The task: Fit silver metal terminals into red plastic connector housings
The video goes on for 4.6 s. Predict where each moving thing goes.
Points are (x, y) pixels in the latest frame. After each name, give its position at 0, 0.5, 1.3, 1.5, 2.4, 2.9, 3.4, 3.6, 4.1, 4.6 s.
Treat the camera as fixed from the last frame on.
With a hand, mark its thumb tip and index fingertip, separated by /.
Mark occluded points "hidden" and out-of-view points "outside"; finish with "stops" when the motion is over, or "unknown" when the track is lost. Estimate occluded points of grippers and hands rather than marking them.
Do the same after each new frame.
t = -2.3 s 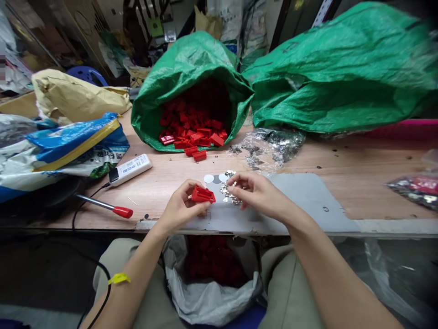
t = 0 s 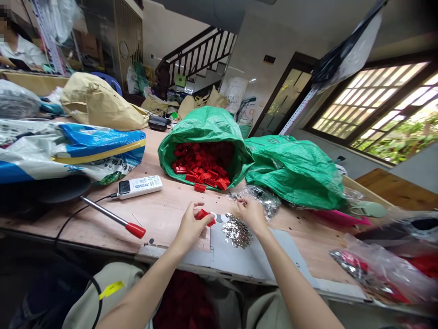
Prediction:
red plastic connector housing: (206, 218) (210, 221) (217, 219) (219, 226) (219, 225) (217, 225) (216, 220) (210, 226) (209, 228) (209, 232)
small yellow-handled metal pick tool: (240, 199) (247, 199) (247, 220) (246, 222) (242, 222) (242, 220) (242, 219) (235, 230) (226, 230) (233, 234)
left hand: (215, 214)/(205, 206) (215, 211)/(208, 210) (223, 220)/(219, 211) (225, 230)/(228, 220) (225, 231)/(229, 220) (223, 231)/(228, 220) (225, 228)/(222, 216) (216, 231)/(221, 221) (214, 233)/(220, 222) (217, 238)/(219, 225)
right hand: (236, 201)/(233, 203) (239, 198)/(243, 203) (230, 220)/(231, 218) (231, 220)/(231, 219) (233, 219)/(231, 228) (231, 220)/(231, 233) (233, 219)/(233, 229) (228, 227)/(227, 230) (226, 231)/(225, 236) (231, 233)/(228, 237)

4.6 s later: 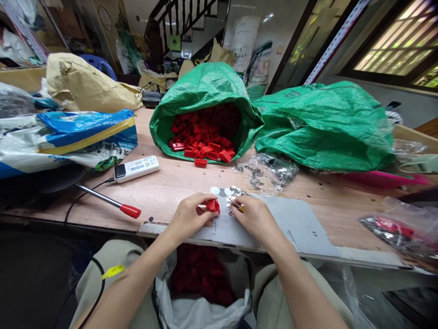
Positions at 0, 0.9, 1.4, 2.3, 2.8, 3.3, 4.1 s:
small yellow-handled metal pick tool: (237, 207) (232, 208) (227, 204) (230, 211) (226, 215) stops
right hand: (236, 206)/(233, 210) (233, 209)/(234, 216) (221, 204)/(223, 214) (228, 211)/(224, 211) (229, 216)/(222, 217) stops

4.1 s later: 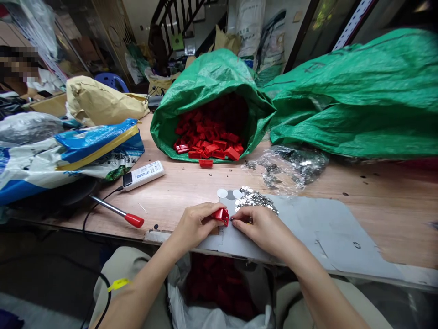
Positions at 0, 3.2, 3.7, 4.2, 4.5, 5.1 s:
red plastic connector housing: (221, 216) (221, 202) (219, 201) (215, 203) (214, 205) (216, 207)
left hand: (223, 220)/(229, 210) (216, 190)/(227, 198) (214, 188)/(227, 196) (211, 190)/(222, 198) (211, 191)/(220, 200) (208, 193)/(223, 202)

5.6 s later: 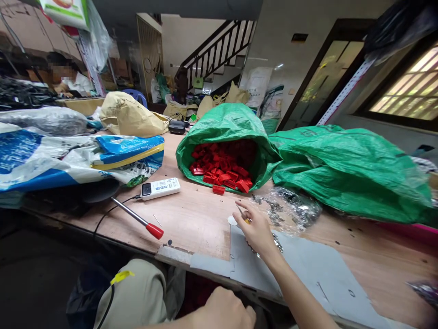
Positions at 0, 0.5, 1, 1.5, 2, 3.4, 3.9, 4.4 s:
red plastic connector housing: (218, 190) (221, 193) (220, 215) (222, 218) (230, 223) (240, 237) (240, 240) (257, 241)
small yellow-handled metal pick tool: (245, 217) (231, 202) (267, 207) (266, 201) (274, 225) (264, 237) (261, 235) (264, 228)
left hand: (242, 322)/(241, 320) (227, 216)/(224, 215) (222, 204)/(220, 209) (222, 204)/(225, 216) (232, 216)/(229, 213) (242, 227)/(238, 230) (244, 229)/(241, 232) (261, 260)/(252, 224)
right hand: (234, 211)/(234, 201) (225, 202)/(223, 199) (262, 209)/(257, 211) (264, 206)/(262, 207) (257, 221)/(260, 226) (247, 234)/(246, 243) (251, 233)/(248, 245) (252, 236)/(251, 234)

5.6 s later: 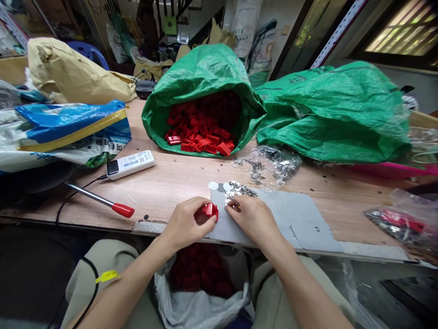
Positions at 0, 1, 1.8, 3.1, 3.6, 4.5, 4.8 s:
small yellow-handled metal pick tool: (232, 201) (229, 204) (230, 210) (224, 218) stops
left hand: (213, 216)/(214, 210) (213, 218)/(200, 217) (211, 221)/(209, 216) (213, 222)/(215, 212) stops
right hand: (231, 206)/(230, 210) (218, 209)/(219, 213) (217, 214)/(220, 219) (227, 220)/(225, 226) (228, 221)/(220, 218) (225, 222)/(224, 222) (223, 221)/(224, 223)

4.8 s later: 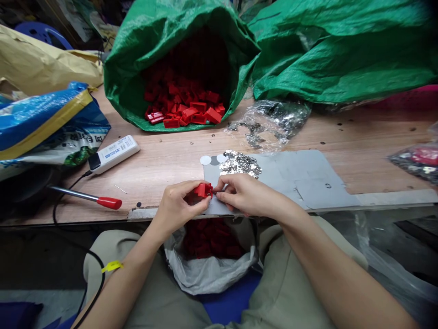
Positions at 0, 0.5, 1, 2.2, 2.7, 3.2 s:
red plastic connector housing: (204, 190) (204, 191) (204, 192) (204, 191) (187, 174) (190, 177)
left hand: (208, 198)/(210, 187) (208, 197)/(210, 187) (208, 199)/(212, 187) (209, 198)/(212, 189) (182, 163)/(190, 176) (189, 167)/(194, 179)
right hand: (219, 196)/(220, 197) (218, 195)/(221, 197) (218, 193)/(219, 196) (217, 194)/(218, 197) (203, 185)/(194, 165) (202, 181)/(194, 169)

